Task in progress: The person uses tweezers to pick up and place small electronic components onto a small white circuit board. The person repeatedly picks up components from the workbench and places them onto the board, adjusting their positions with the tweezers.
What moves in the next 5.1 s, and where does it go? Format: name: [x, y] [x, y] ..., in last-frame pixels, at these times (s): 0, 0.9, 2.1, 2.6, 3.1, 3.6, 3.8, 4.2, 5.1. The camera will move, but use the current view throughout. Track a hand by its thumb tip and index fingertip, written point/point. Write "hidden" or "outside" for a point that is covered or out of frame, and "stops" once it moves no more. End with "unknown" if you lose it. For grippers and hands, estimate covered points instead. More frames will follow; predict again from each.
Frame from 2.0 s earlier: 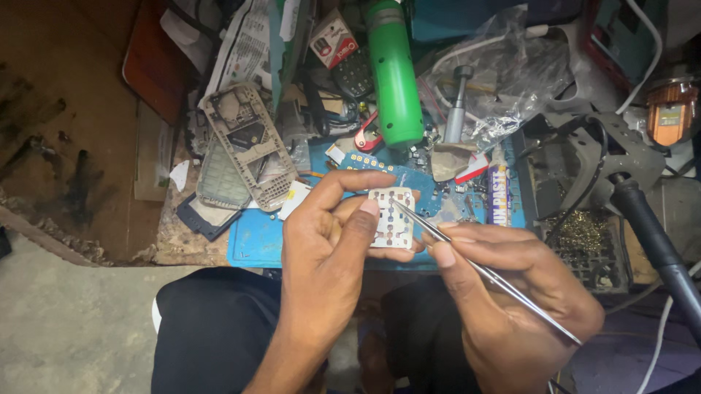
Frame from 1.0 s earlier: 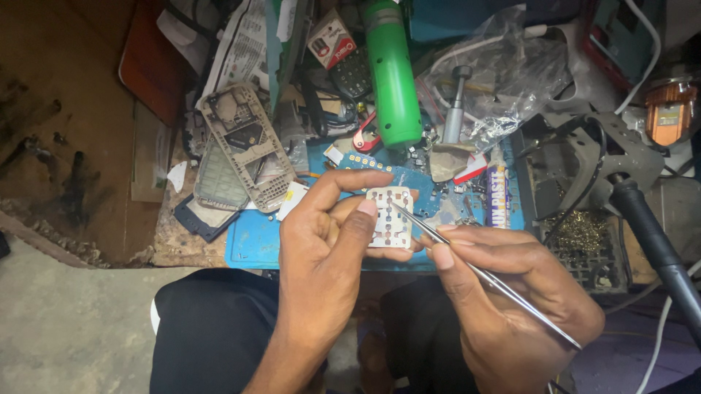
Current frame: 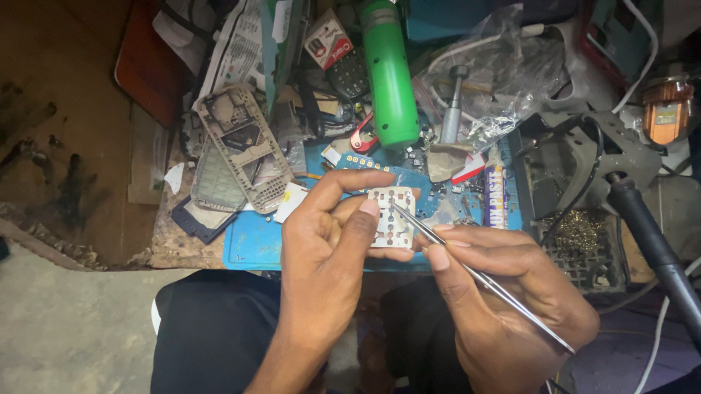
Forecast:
small white keypad circuit sheet: [392, 218] [392, 217] [285, 183] [298, 188] [303, 190] [303, 187] [315, 186] [368, 208] [380, 215]
metal tweezers: [483, 278] [488, 279] [453, 273] [424, 271] [420, 272] [436, 269] [481, 265] [492, 264] [500, 261]
tiny metal dome contact: hidden hidden hidden [344, 230] [343, 228] [351, 234] [382, 215] [393, 210] [400, 209]
left hand: [373, 201]/[389, 177] [371, 205]/[388, 177] [256, 172]/[269, 146] [270, 180]/[284, 151] [275, 179]/[289, 153] [277, 179]/[286, 150] [291, 176]/[303, 153] [348, 194]/[362, 175] [361, 203]/[375, 182]
right hand: [438, 249]/[458, 251] [445, 250]/[465, 253] [412, 259]/[426, 251] [390, 262]/[399, 253] [388, 265]/[395, 255] [399, 258]/[410, 253] [443, 249]/[456, 248] [460, 246]/[473, 246] [474, 239]/[481, 239]

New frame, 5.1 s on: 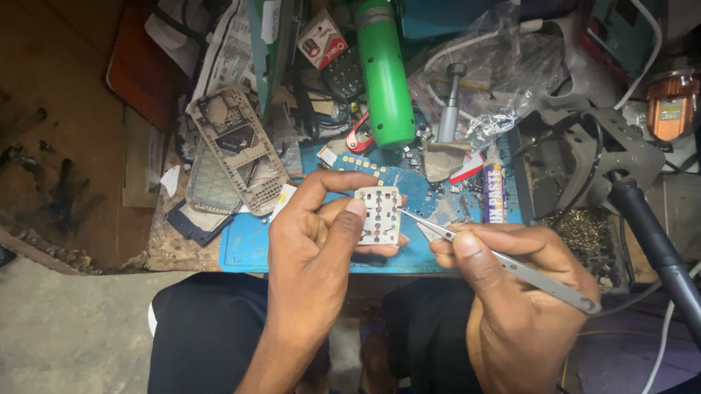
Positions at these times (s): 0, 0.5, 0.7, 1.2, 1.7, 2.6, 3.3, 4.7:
metal tweezers: [498, 259] [504, 258] [504, 256] [509, 256] [511, 259] [494, 275] stops
right hand: [472, 238]/[479, 238] [474, 236]/[481, 236] [478, 235]/[483, 235] [480, 235]/[482, 237] [483, 237]/[486, 241] [448, 244]/[466, 249] [450, 249]/[469, 257] [444, 248]/[466, 253]

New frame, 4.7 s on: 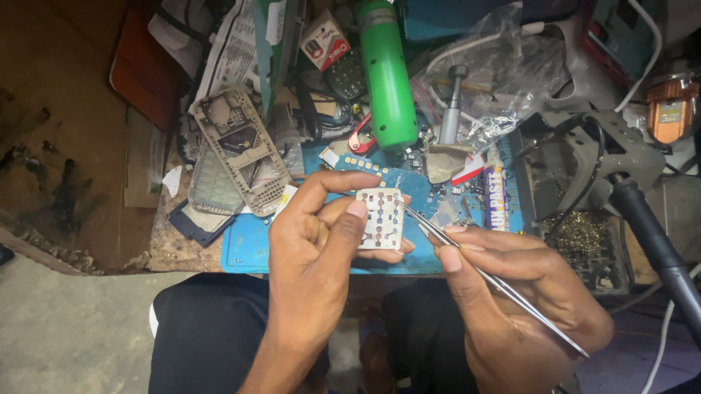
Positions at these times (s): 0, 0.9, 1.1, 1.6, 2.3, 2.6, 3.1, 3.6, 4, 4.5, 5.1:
small white keypad circuit sheet: [380, 219] [379, 217] [379, 218] [380, 219] [380, 218] [380, 218] [380, 218] [381, 217] [381, 219] [349, 202] [328, 195]
metal tweezers: [495, 281] [496, 282] [498, 284] [497, 283] [497, 286] [491, 285] [490, 285] [498, 287] [492, 288] [501, 281] [476, 277]
left hand: [361, 202]/[374, 182] [358, 201]/[374, 181] [358, 201]/[374, 181] [360, 201]/[375, 182] [358, 201]/[373, 182] [358, 202]/[374, 182] [358, 203]/[374, 183] [361, 203]/[374, 181] [360, 203]/[373, 184] [326, 188]/[342, 165] [302, 182]/[318, 158]
right hand: [449, 251]/[471, 256] [450, 251]/[468, 262] [452, 251]/[469, 259] [451, 254]/[472, 259] [451, 254]/[469, 258] [446, 253]/[465, 259] [444, 250]/[462, 260] [450, 255]/[472, 257] [444, 255]/[464, 257] [457, 250]/[478, 255] [432, 257]/[449, 256]

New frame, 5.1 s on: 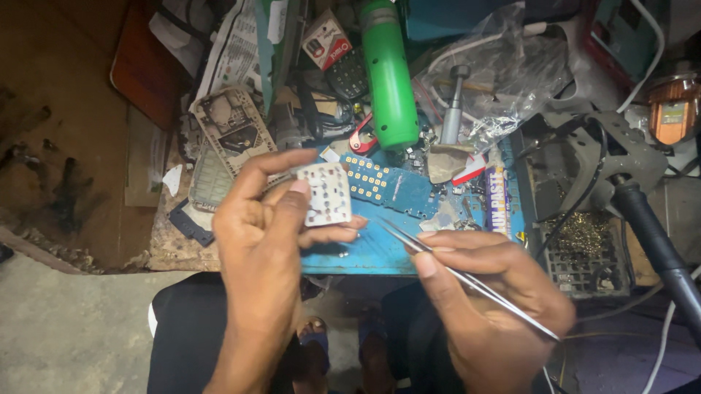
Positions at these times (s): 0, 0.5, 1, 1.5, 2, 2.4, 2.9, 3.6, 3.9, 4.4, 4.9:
small white keypad circuit sheet: [324, 195] [308, 187] [314, 187] [316, 186] stops
metal tweezers: [469, 279] [444, 279] [437, 279] [436, 278] [437, 276] [436, 274] [435, 276] [429, 278] stops
left hand: [299, 181]/[315, 157] [278, 177]/[299, 148] [285, 182]/[302, 148] [287, 182]/[305, 148] [291, 182]/[308, 147] stops
right hand: [426, 258]/[443, 258] [406, 267]/[416, 260] [400, 268]/[409, 264] [399, 266]/[406, 259] [400, 265]/[409, 256] [401, 260]/[409, 253] [400, 261]/[408, 254] [393, 266]/[400, 259] [395, 265]/[404, 258] [393, 262]/[404, 258] [391, 266]/[397, 259]

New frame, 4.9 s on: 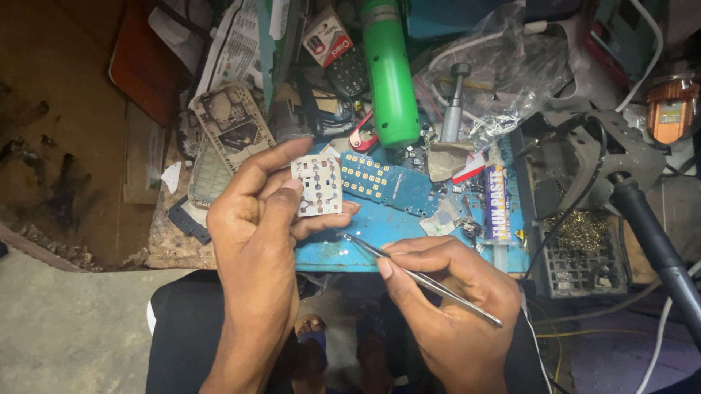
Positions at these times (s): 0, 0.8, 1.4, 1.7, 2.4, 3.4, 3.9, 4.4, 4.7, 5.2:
small white keypad circuit sheet: [318, 185] [314, 184] [314, 185] [314, 186] [314, 186] [353, 198] [396, 222] [406, 230] [408, 232] [413, 236]
metal tweezers: [425, 280] [427, 280] [427, 281] [425, 279] [423, 275] [498, 277] [503, 274] [498, 268] [506, 266] [510, 265]
tiny metal dome contact: hidden hidden hidden [347, 239] [343, 237] [394, 219] [405, 221] [397, 216] [411, 218] [415, 218]
left hand: [292, 178]/[307, 146] [288, 178]/[304, 147] [288, 181]/[303, 147] [287, 181]/[303, 146] [288, 181]/[304, 146] [333, 196]/[346, 153] [384, 215]/[382, 184] [393, 221]/[395, 206] [396, 224]/[399, 211] [398, 224]/[406, 214]
right hand: [388, 265]/[395, 258] [389, 267]/[398, 261] [390, 266]/[402, 260] [390, 267]/[399, 261] [389, 263]/[400, 259] [462, 250]/[476, 259] [467, 250]/[483, 253] [470, 247]/[478, 255] [476, 243]/[488, 246] [479, 241]/[485, 241]

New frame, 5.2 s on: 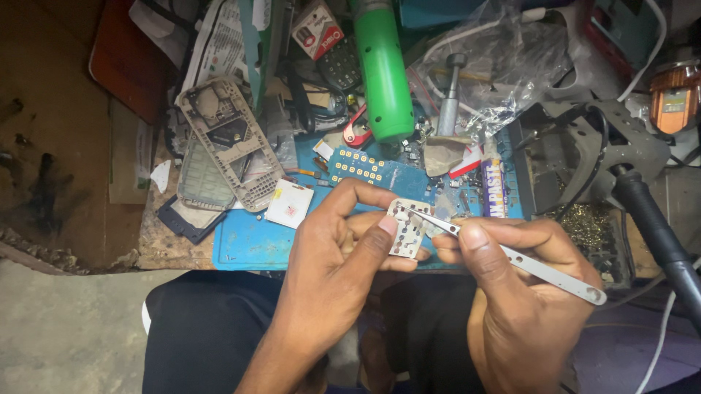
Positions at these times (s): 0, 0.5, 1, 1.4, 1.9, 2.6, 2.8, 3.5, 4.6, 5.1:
small white keypad circuit sheet: [407, 229] [408, 229] [408, 232] [403, 229] [401, 227] [401, 227] [401, 227] [402, 227] [401, 223] [280, 173]
metal tweezers: [507, 255] [509, 254] [514, 255] [503, 267] [494, 271] [494, 273] [493, 273] [499, 275] [504, 271] [461, 268]
left hand: [392, 218]/[399, 207] [394, 218]/[401, 207] [393, 221]/[400, 209] [389, 217]/[395, 205] [387, 216]/[397, 204] [386, 214]/[394, 203] [387, 214]/[395, 203] [387, 217]/[394, 201] [389, 213]/[399, 188] [256, 169]/[255, 138]
right hand: [475, 232]/[481, 232] [479, 229]/[482, 237] [489, 230]/[492, 239] [464, 251]/[490, 254] [448, 246]/[473, 257] [448, 246]/[470, 257] [447, 246]/[469, 257] [453, 250]/[481, 256] [464, 247]/[489, 253] [420, 253]/[441, 253]

